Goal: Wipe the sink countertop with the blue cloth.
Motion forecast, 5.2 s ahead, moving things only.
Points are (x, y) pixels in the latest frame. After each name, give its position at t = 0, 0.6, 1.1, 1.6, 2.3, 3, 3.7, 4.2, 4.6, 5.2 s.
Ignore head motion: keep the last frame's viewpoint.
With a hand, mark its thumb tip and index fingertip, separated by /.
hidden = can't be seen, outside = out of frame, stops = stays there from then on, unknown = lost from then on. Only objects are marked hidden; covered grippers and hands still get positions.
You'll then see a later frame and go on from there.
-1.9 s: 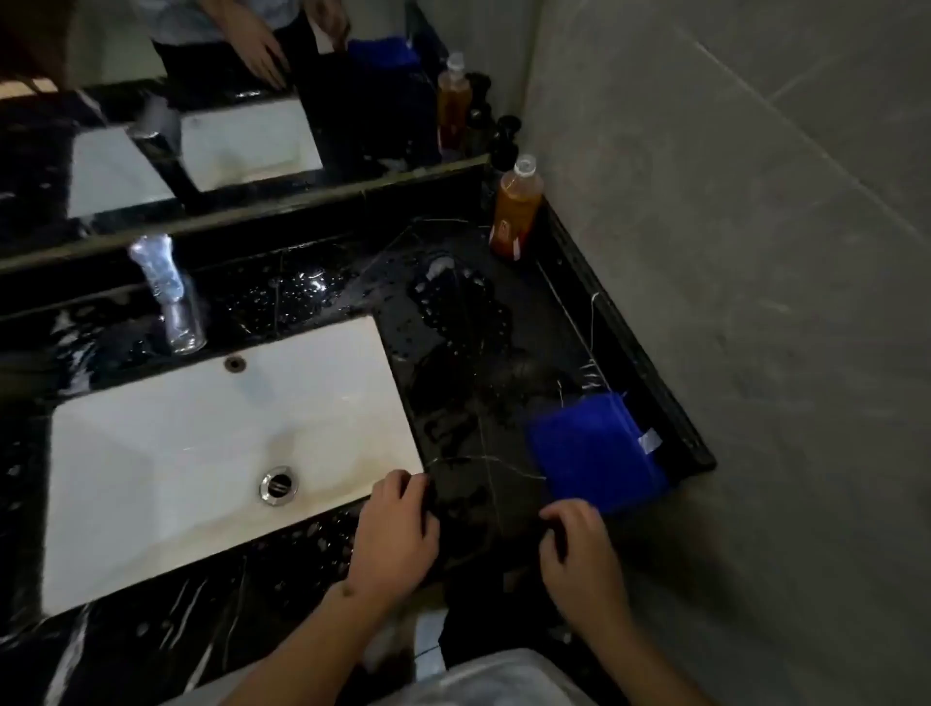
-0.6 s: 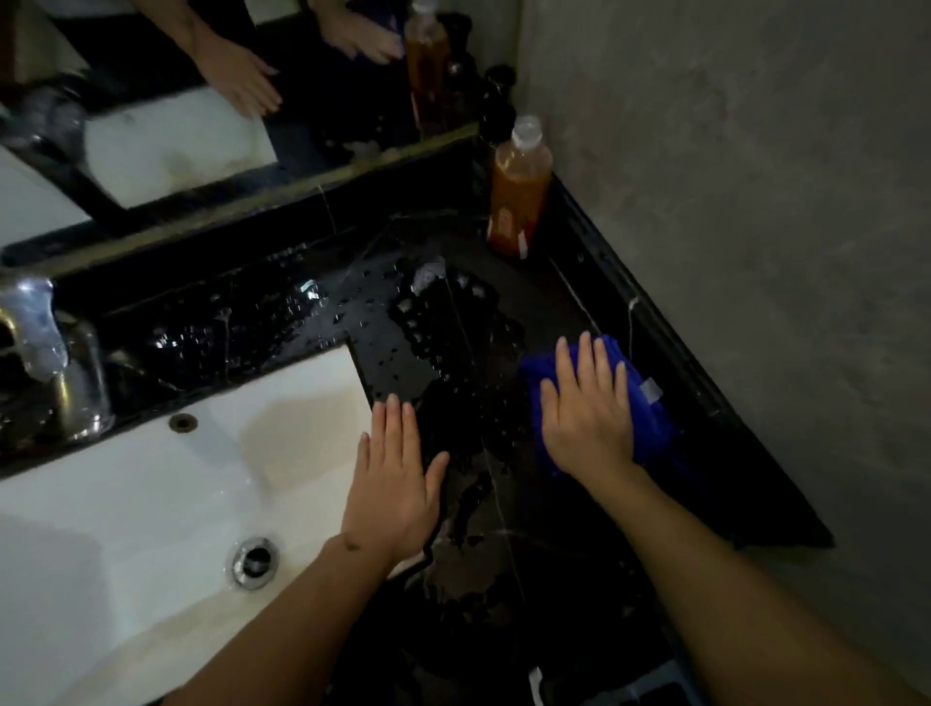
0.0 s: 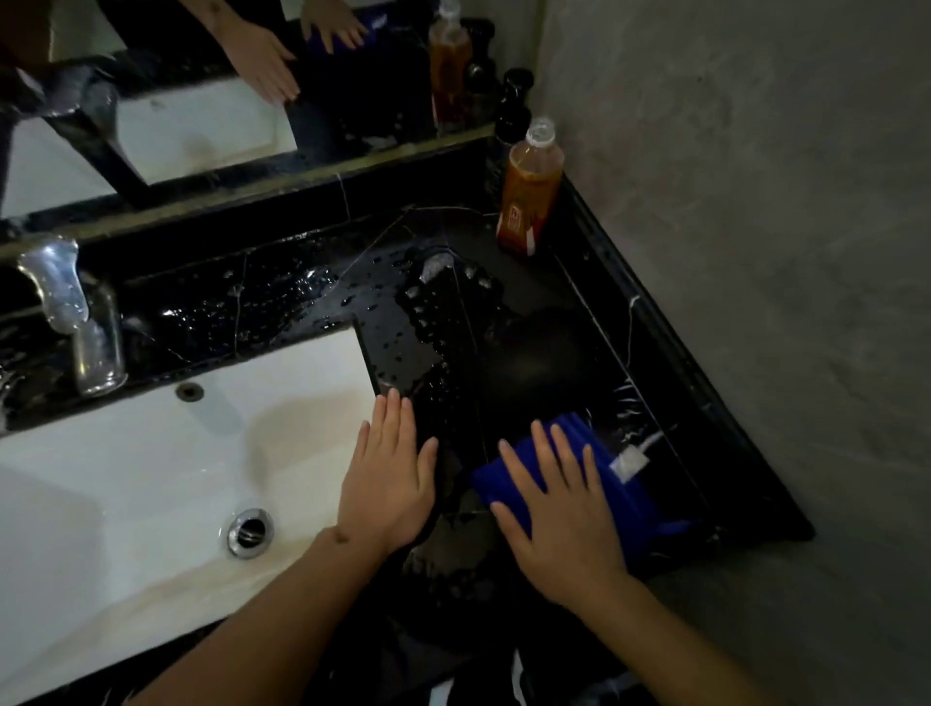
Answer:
blue cloth: (567, 488) (589, 379) (641, 502) (499, 391) (527, 523) (515, 592) (478, 486) (556, 442) (543, 371) (531, 390)
left hand: (430, 437)/(405, 392) (449, 482)/(412, 429) (441, 486)/(410, 433) (414, 485)/(408, 437) (424, 631)/(409, 549) (409, 685)/(388, 599) (405, 666)/(407, 587) (345, 359)/(331, 307) (338, 369)/(320, 313) (339, 375)/(320, 316)
right hand: (499, 501)/(509, 443) (543, 369)/(549, 331) (585, 488)/(596, 438) (445, 386)/(465, 343) (468, 514)/(483, 460) (462, 622)/(465, 548) (424, 500)/(432, 442) (504, 433)/(528, 387) (500, 340)/(520, 313) (483, 385)/(497, 348)

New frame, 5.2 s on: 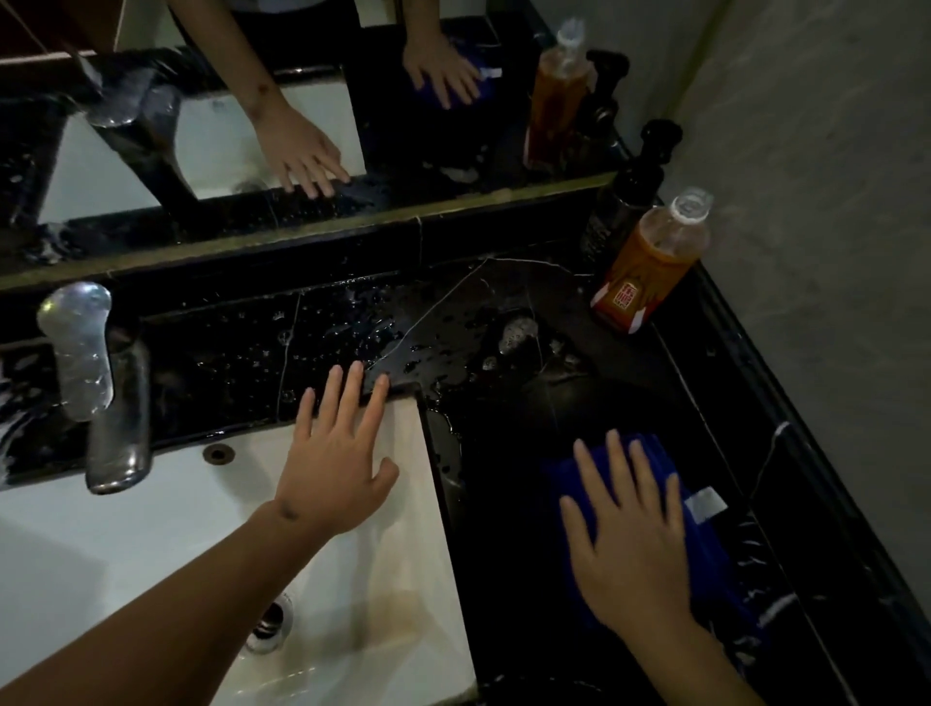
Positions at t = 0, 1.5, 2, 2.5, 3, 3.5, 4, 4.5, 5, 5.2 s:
blue cloth: (636, 521) (611, 502) (621, 420) (545, 357) (548, 440) (524, 309) (508, 432) (464, 343) (444, 318) (437, 322)
left hand: (391, 455)/(376, 379) (421, 460)/(386, 373) (424, 470)/(385, 372) (421, 469)/(382, 373) (421, 465)/(384, 374) (422, 474)/(380, 373) (403, 478)/(377, 372) stops
right hand: (570, 501)/(586, 448) (558, 474)/(563, 440) (576, 392)/(597, 354) (523, 313)/(537, 281) (477, 445)/(487, 388) (471, 285)/(498, 248) (448, 429)/(457, 377) (409, 332)/(422, 293) (386, 295)/(428, 262) (390, 309)/(402, 269)

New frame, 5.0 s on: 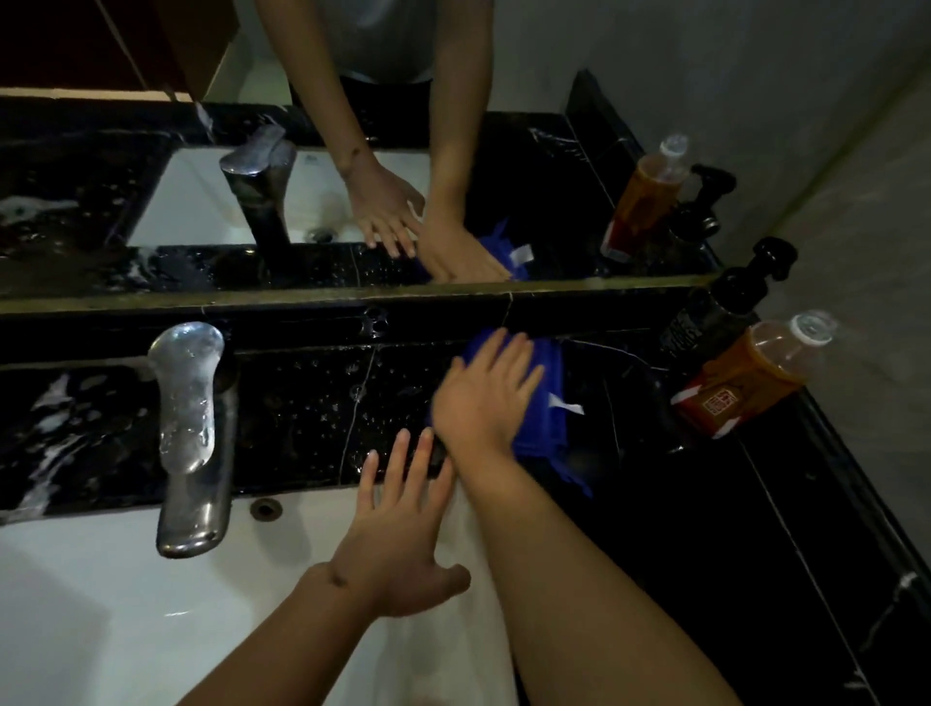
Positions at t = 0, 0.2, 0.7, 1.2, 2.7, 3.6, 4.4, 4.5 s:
blue cloth: (516, 393) (510, 397) (614, 387) (700, 520) (455, 453) (423, 427) (365, 455) (361, 460)
left hand: (468, 564)/(452, 443) (461, 564)/(448, 441) (463, 567)/(448, 442) (464, 567)/(445, 440) (230, 597)/(197, 490) (115, 608)/(121, 483) (146, 597)/(122, 481) (143, 594)/(125, 481)
right hand: (461, 362)/(506, 334) (467, 378)/(480, 338) (573, 358)/(593, 331) (647, 488)/(667, 443) (406, 461)/(422, 416) (385, 414)/(405, 373) (299, 497)/(315, 437) (309, 501)/(317, 442)

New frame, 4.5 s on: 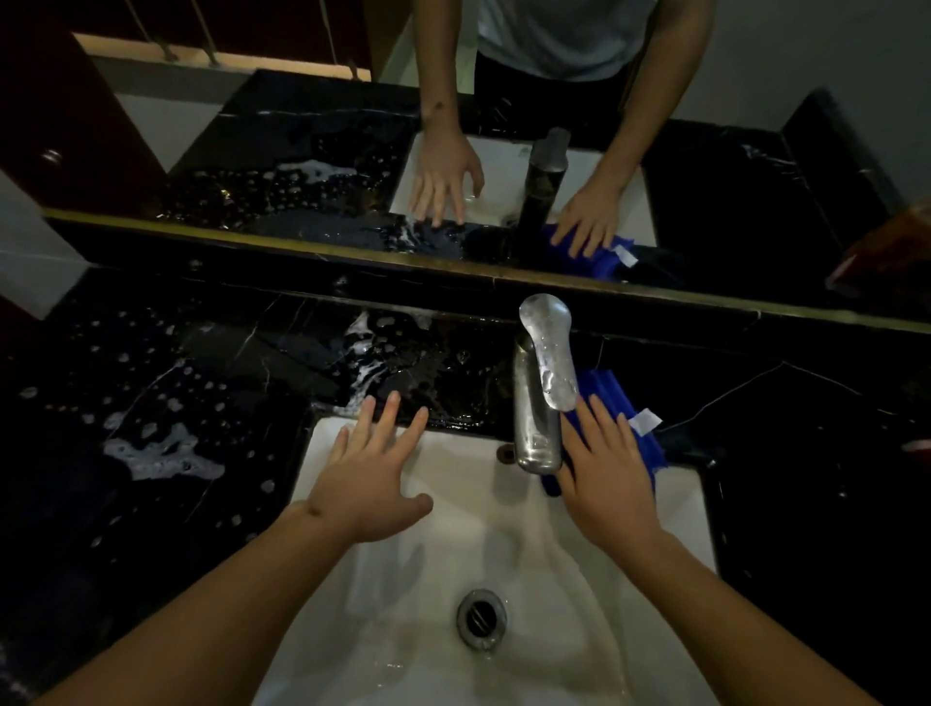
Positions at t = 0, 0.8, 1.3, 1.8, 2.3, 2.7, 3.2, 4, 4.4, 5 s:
blue cloth: (604, 432) (585, 367) (551, 355) (517, 339) (514, 344) (449, 338) (415, 373) (436, 368) (320, 342) (343, 348)
left hand: (430, 495)/(423, 405) (427, 495)/(429, 404) (414, 486)/(426, 403) (415, 484)/(428, 403) (415, 482)/(426, 401) (417, 482)/(424, 398) (342, 485)/(325, 394) (291, 442)/(281, 376) (197, 444)/(188, 386) (81, 609)/(87, 533)
right hand: (554, 457)/(559, 409) (560, 381)/(538, 345) (566, 369)/(528, 337) (564, 354)/(510, 350) (524, 346)/(524, 340) (437, 336)/(429, 329) (378, 391)/(395, 358) (406, 357)/(434, 332) (258, 340)/(282, 304) (286, 356)/(314, 320)

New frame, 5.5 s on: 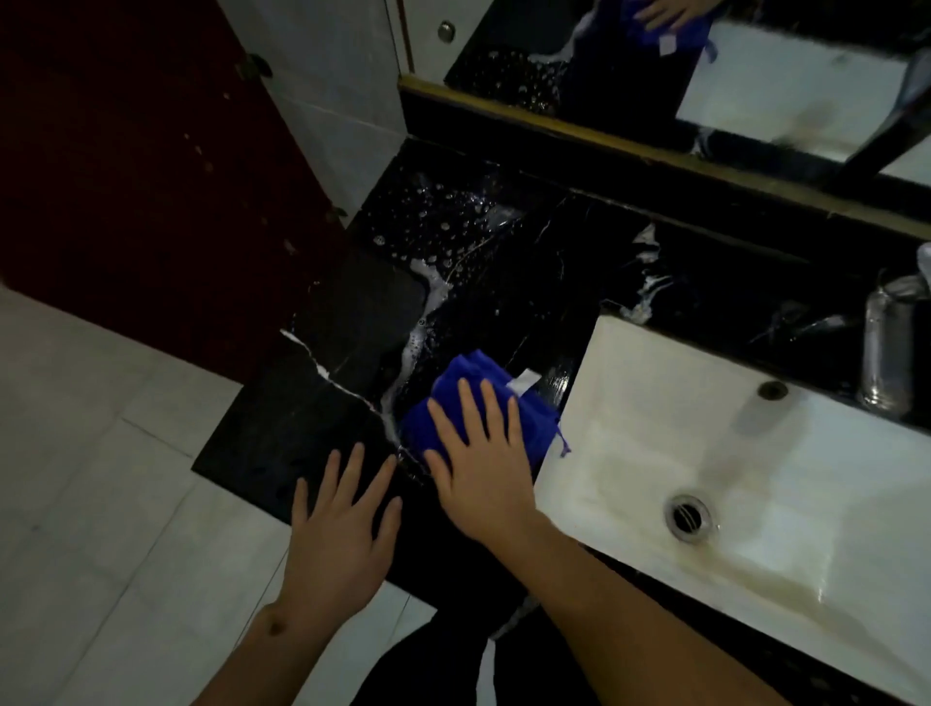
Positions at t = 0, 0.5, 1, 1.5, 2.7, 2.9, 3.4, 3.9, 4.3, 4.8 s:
blue cloth: (480, 419) (548, 303) (486, 519) (684, 643) outside outside outside outside outside outside
left hand: (396, 496)/(393, 453) (388, 524)/(386, 471) (376, 542)/(378, 496) (575, 685)/(570, 594) outside outside outside outside/(638, 647) outside/(617, 647) outside/(615, 663)
right hand: (433, 450)/(439, 401) (505, 319)/(518, 282) (429, 552)/(445, 493) (621, 651)/(644, 589) outside outside outside (760, 700)/(803, 652) outside/(902, 705) outside/(858, 703)

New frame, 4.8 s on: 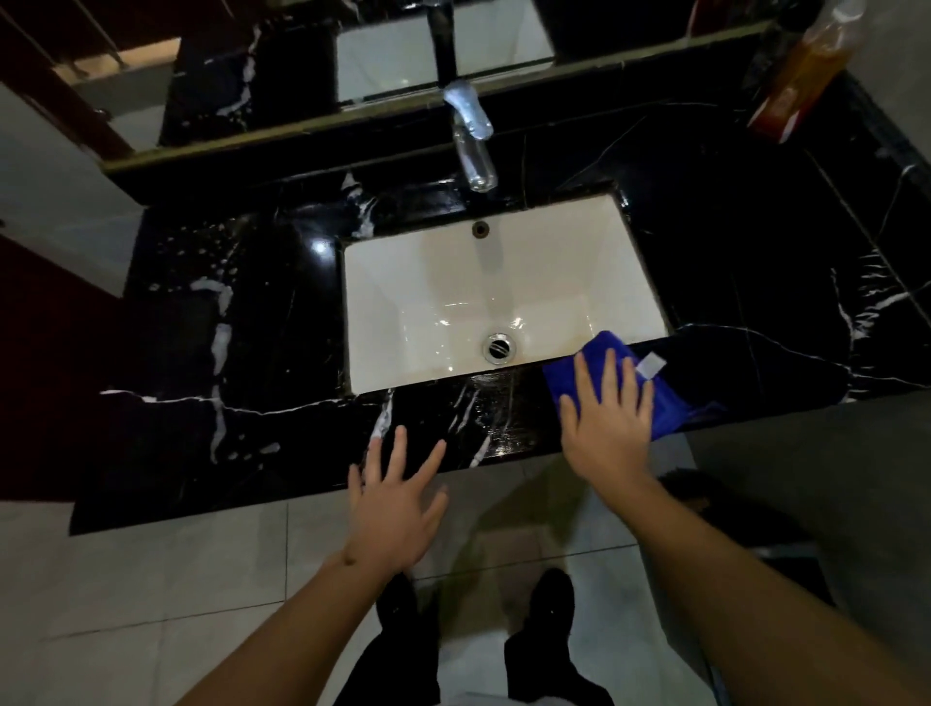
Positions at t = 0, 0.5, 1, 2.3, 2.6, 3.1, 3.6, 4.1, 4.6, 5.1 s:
blue cloth: (614, 387) (351, 428) (342, 383) (172, 464) (129, 377) (124, 477) (240, 357) (288, 298) (158, 304) (213, 372)
left hand: (445, 487)/(440, 436) (164, 532)/(165, 484) (120, 550)/(133, 504) (59, 532)/(80, 503) (79, 554)/(102, 515) (40, 542)/(27, 508) (177, 434)/(149, 385) (196, 456)/(162, 384) (195, 454)/(165, 398) (130, 475)/(151, 453)
right hand: (567, 397)/(587, 360) (304, 449)/(332, 405) (307, 394)/(334, 361) (146, 519)/(136, 478) (90, 415)/(102, 380) (105, 538)/(93, 504) (202, 399)/(221, 346) (254, 309)/(266, 290) (99, 335)/(123, 303) (181, 417)/(186, 382)

